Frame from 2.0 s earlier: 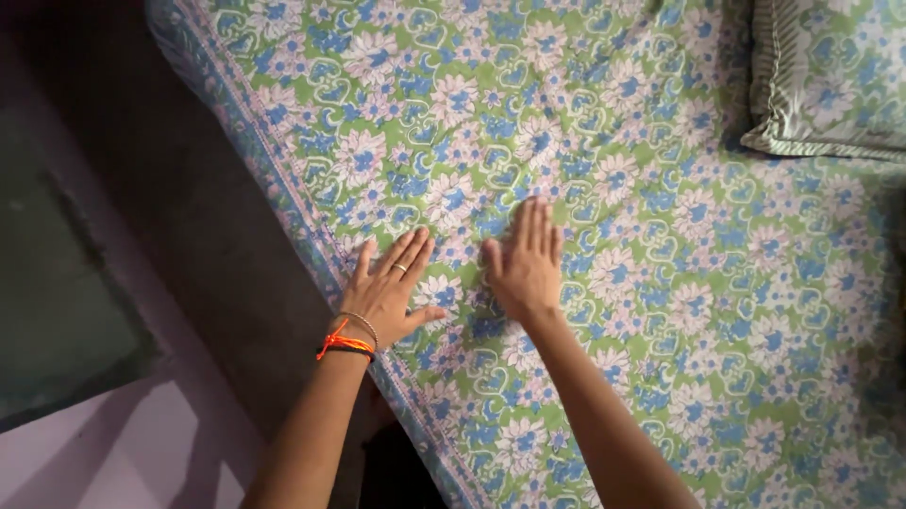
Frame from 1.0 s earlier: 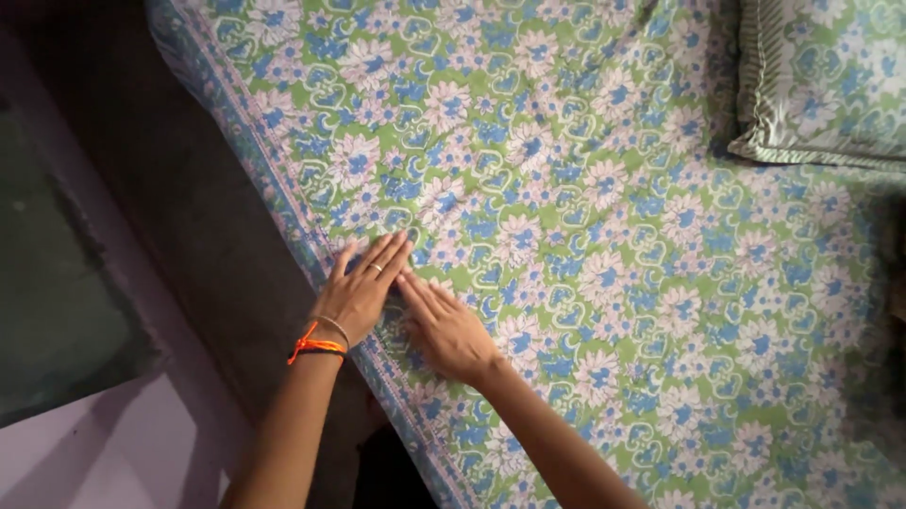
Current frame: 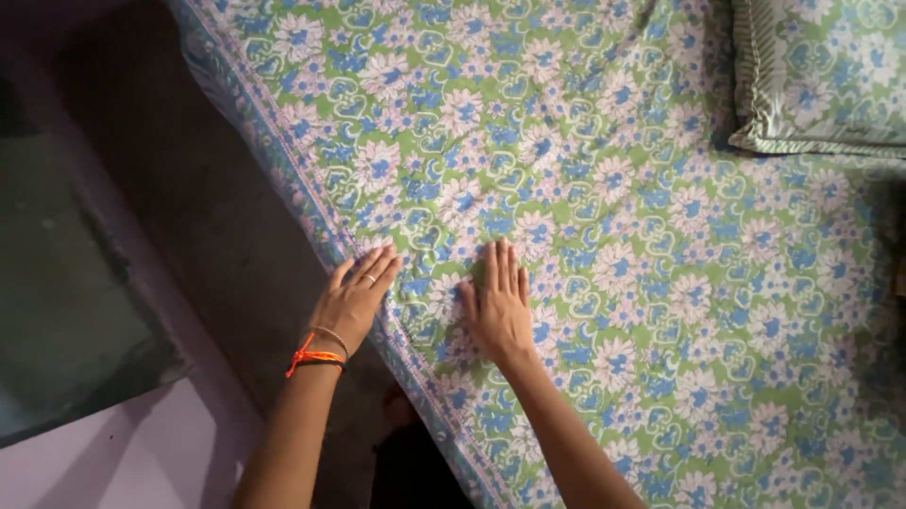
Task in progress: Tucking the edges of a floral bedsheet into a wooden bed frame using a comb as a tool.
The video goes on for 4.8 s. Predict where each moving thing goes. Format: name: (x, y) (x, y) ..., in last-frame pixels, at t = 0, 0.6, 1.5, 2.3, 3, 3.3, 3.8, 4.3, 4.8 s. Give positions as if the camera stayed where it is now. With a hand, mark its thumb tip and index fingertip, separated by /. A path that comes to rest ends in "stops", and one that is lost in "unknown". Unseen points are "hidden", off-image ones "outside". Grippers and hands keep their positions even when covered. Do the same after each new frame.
green floral bedsheet: (569, 226) (569, 227) (569, 226) (575, 215) (570, 205) (566, 203) (577, 212) (574, 201) (555, 186)
left hand: (372, 290)/(398, 256) (363, 299)/(399, 255) (360, 299)/(397, 254) (493, 264)/(485, 208) (376, 263)/(356, 215) (302, 271)/(280, 237) (383, 213)/(342, 179) (469, 228)/(459, 190) (356, 252)/(343, 212)
right hand: (464, 280)/(495, 240) (424, 317)/(419, 278) (468, 284)/(470, 246) (564, 204)/(593, 169) (382, 237)/(409, 191) (339, 308)/(308, 284) (568, 187)/(629, 154) (489, 164)/(538, 134) (349, 198)/(379, 152)

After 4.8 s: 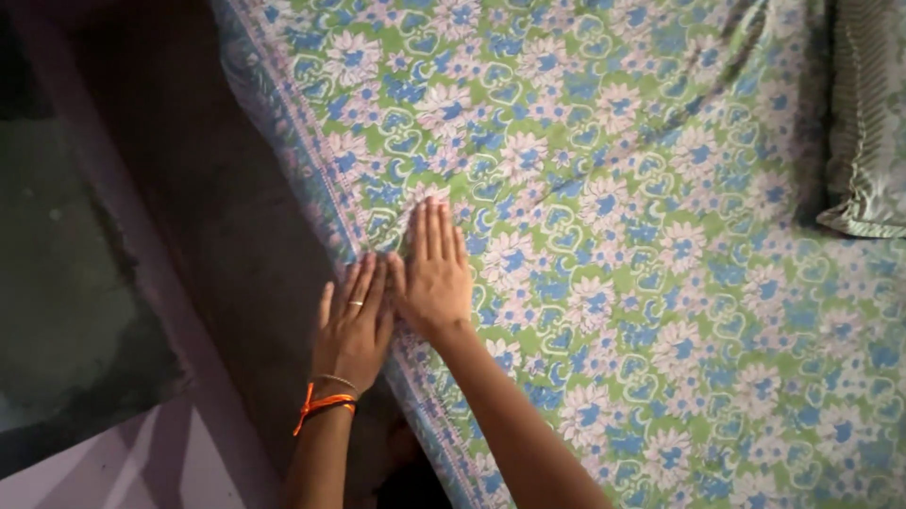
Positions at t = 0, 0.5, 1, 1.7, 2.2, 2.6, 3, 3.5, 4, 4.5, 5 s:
green floral bedsheet: (623, 262) (632, 249) (646, 262) (667, 244) (650, 260) (641, 265) (630, 270) (637, 276) (618, 286) (614, 268) (616, 247)
left hand: (391, 309)/(381, 263) (343, 280)/(306, 237) (629, 283)/(638, 225) (560, 257)/(545, 206) (476, 278)/(456, 229) (407, 306)/(389, 264) (366, 320)/(355, 278) (341, 291)/(326, 254) (388, 309)/(384, 263) (390, 305)/(388, 261) (391, 302)/(390, 262)
right hand: (390, 252)/(428, 202) (549, 207)/(549, 171) (679, 205)/(706, 176) (577, 222)/(610, 183) (487, 253)/(518, 207) (415, 293)/(439, 242) (377, 316)/(394, 263) (476, 299)/(503, 240) (381, 344)/(405, 293) (373, 349)/(394, 295) (374, 344)/(397, 294)

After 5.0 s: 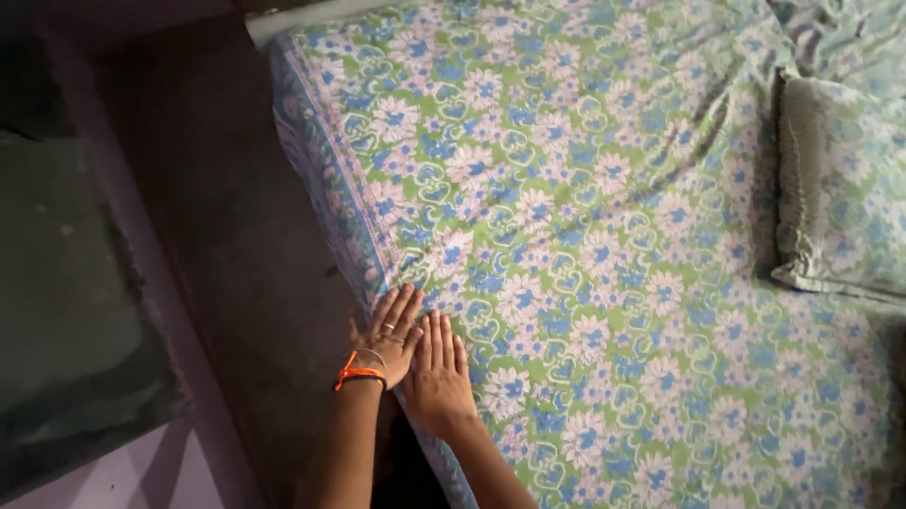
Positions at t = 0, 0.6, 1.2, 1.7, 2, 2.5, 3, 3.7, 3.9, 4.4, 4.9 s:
green floral bedsheet: (617, 290) (619, 285) (623, 299) (627, 295) (629, 283) (632, 252) (614, 225) (611, 226) (610, 219) (603, 193) (602, 195)
left hand: (418, 330)/(418, 294) (414, 330)/(416, 293) (412, 334)/(415, 297) (497, 354)/(483, 305) (604, 355)/(595, 295) (513, 282)/(503, 231) (422, 247)/(410, 198) (406, 204)/(399, 162) (482, 256)/(497, 216) (390, 238)/(390, 198) (318, 194)/(321, 190)
right hand: (405, 367)/(426, 322) (404, 371)/(426, 323) (401, 376)/(428, 327) (550, 304)/(551, 270) (651, 245)/(693, 232) (550, 219)/(591, 203) (430, 217)/(459, 185) (508, 211)/(524, 179) (548, 196)/(585, 179) (399, 183)/(431, 158) (449, 189)/(453, 160)

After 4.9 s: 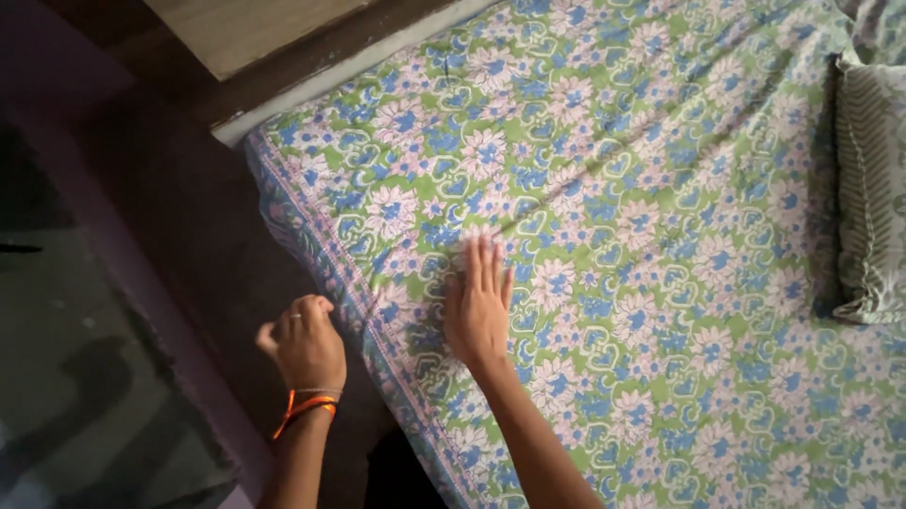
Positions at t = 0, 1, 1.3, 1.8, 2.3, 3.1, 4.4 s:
green floral bedsheet: (637, 290) (634, 284) (638, 279) (662, 262) (637, 255) (612, 247) (591, 237)
left hand: (322, 307)/(324, 301) (616, 327)/(631, 279) (662, 328)/(675, 276) (603, 219)/(600, 160) (432, 199)/(409, 150) (339, 233)/(317, 189) (342, 231)/(301, 187)
right hand: (461, 281)/(460, 242) (675, 295)/(729, 283) (694, 282)/(745, 272) (619, 219)/(665, 193) (455, 215)/(483, 170) (428, 259)/(430, 209) (346, 264)/(386, 217)

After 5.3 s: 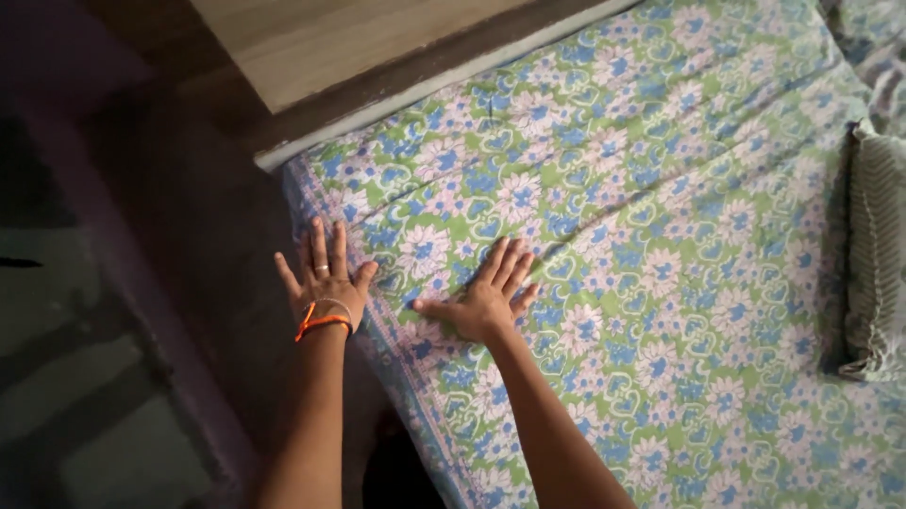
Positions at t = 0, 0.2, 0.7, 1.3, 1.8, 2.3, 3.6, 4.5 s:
green floral bedsheet: (637, 290) (639, 278) (635, 279) (643, 283) (637, 269) (625, 258) (623, 238) (626, 222)
left hand: (373, 262)/(337, 220) (373, 261)/(337, 219) (372, 268)/(336, 225) (350, 232)/(343, 232) (331, 246)/(337, 236) (338, 242)/(338, 241) (350, 225)/(341, 228) (331, 186)/(320, 186)
right hand: (415, 308)/(510, 240) (416, 304)/(512, 240) (413, 308)/(507, 243) (420, 301)/(492, 243) (406, 194)/(420, 213) (421, 182)/(431, 205) (415, 173)/(416, 174) (405, 153)/(406, 153)

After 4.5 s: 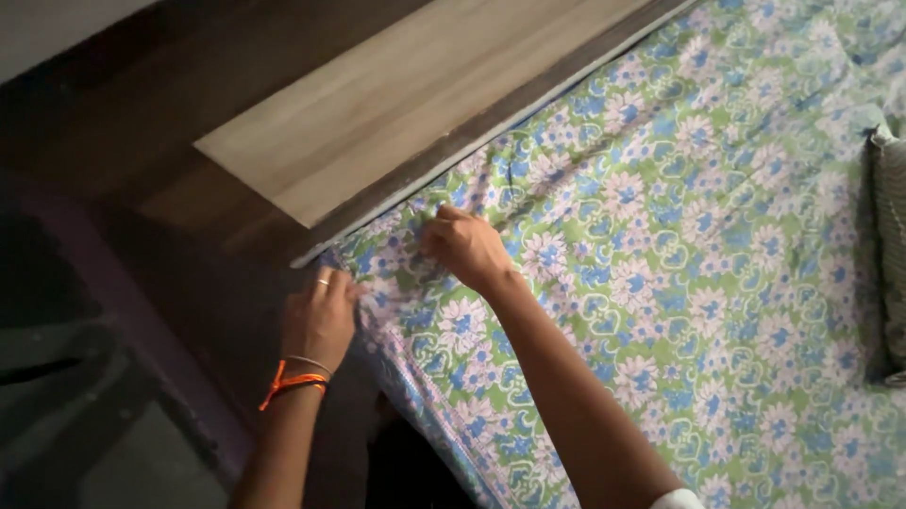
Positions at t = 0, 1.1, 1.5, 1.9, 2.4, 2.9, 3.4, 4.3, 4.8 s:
green floral bedsheet: (662, 294) (639, 276) (636, 267) (640, 263) (638, 262) (636, 257) (639, 256) (651, 258) (640, 254)
left hand: (358, 287)/(347, 288) (333, 278)/(326, 283) (322, 271)/(314, 278) (311, 280)/(314, 286) (312, 287)/(309, 279) (308, 273)/(306, 284) (308, 278)/(319, 286) (327, 273)/(306, 283) (346, 278)/(338, 260)
right hand: (427, 244)/(429, 243) (398, 227)/(394, 222) (385, 214)/(389, 211) (370, 250)/(365, 240) (373, 242)/(367, 239) (363, 245)/(360, 226) (352, 260)/(360, 222) (362, 316)/(364, 233) (367, 291)/(372, 229)

